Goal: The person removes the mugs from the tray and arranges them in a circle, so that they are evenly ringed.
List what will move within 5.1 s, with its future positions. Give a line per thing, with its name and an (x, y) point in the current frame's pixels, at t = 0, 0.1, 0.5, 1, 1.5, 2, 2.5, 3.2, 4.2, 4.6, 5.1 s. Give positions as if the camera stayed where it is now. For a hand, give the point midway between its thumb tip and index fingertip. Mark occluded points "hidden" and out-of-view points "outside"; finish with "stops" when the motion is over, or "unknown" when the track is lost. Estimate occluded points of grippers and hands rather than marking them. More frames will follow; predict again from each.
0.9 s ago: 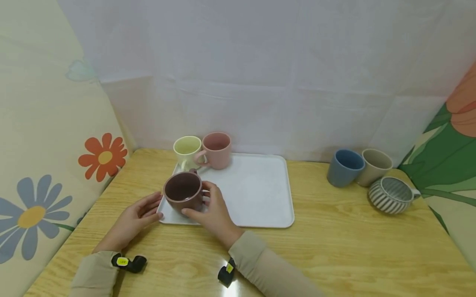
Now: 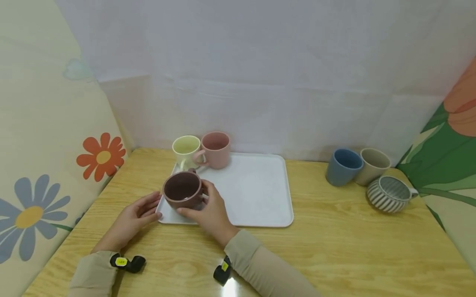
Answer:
dark brown mug: (183, 192) (183, 192) (186, 193) (189, 193) (192, 191) (205, 187) (223, 183) (253, 174) (296, 171) (307, 171) (312, 173)
right hand: (174, 193) (174, 192) (176, 193) (179, 193) (183, 190) (196, 187) (215, 182) (244, 175) (284, 171) (295, 171) (301, 172)

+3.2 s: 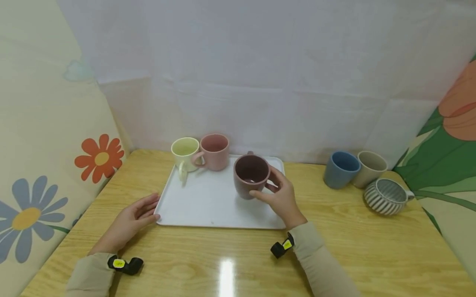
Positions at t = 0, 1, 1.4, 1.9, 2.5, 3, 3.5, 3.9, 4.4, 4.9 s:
dark brown mug: (251, 176) (295, 173) (306, 173) (310, 175) (313, 177) (317, 178) (320, 180) stops
right hand: (242, 177) (283, 173) (293, 173) (299, 174) (302, 177) (306, 178) (308, 179) (308, 180) (314, 182) (319, 179)

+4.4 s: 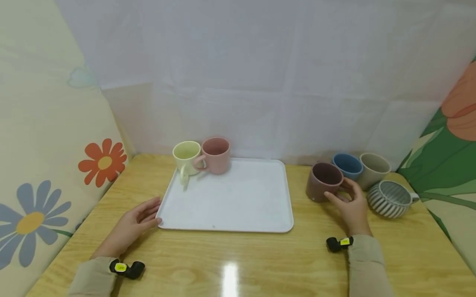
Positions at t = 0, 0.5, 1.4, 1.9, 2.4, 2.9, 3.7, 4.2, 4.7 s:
right hand: (316, 184) (322, 182) (312, 174) (280, 179) (249, 178) (227, 169) (209, 158) (207, 156) (203, 154)

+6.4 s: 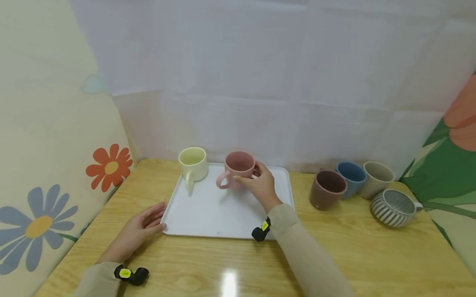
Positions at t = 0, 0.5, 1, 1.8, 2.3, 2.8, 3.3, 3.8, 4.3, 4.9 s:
pink mug: (239, 171) (247, 180) (270, 189) (308, 212) (331, 221) (355, 225) (374, 226) (389, 227) stops
right hand: (227, 167) (235, 177) (258, 188) (296, 211) (319, 218) (343, 222) (363, 223) (380, 226) (396, 224) (385, 222)

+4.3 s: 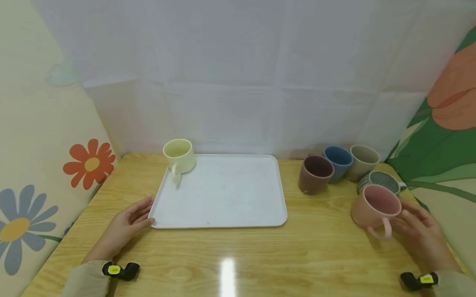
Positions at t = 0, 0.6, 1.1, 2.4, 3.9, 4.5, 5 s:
right hand: (381, 206) (370, 205) (375, 202) (308, 185) (198, 175) (170, 173) (155, 181)

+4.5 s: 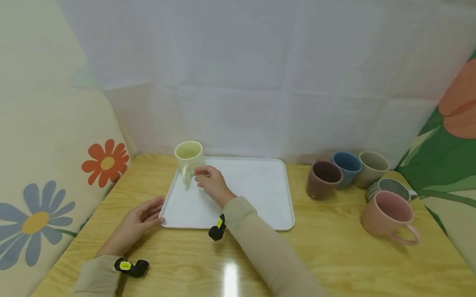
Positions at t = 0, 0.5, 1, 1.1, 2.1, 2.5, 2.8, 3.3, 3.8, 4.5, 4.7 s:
pale yellow mug: (190, 158) (190, 158) (191, 159) (191, 159) (195, 166) (203, 171) (206, 173) (218, 176) (228, 180) (264, 185) (277, 187)
right hand: (181, 173) (167, 181) (174, 175) (174, 175) (180, 179) (189, 184) (195, 189) (207, 192) (221, 198) (258, 208) (269, 212)

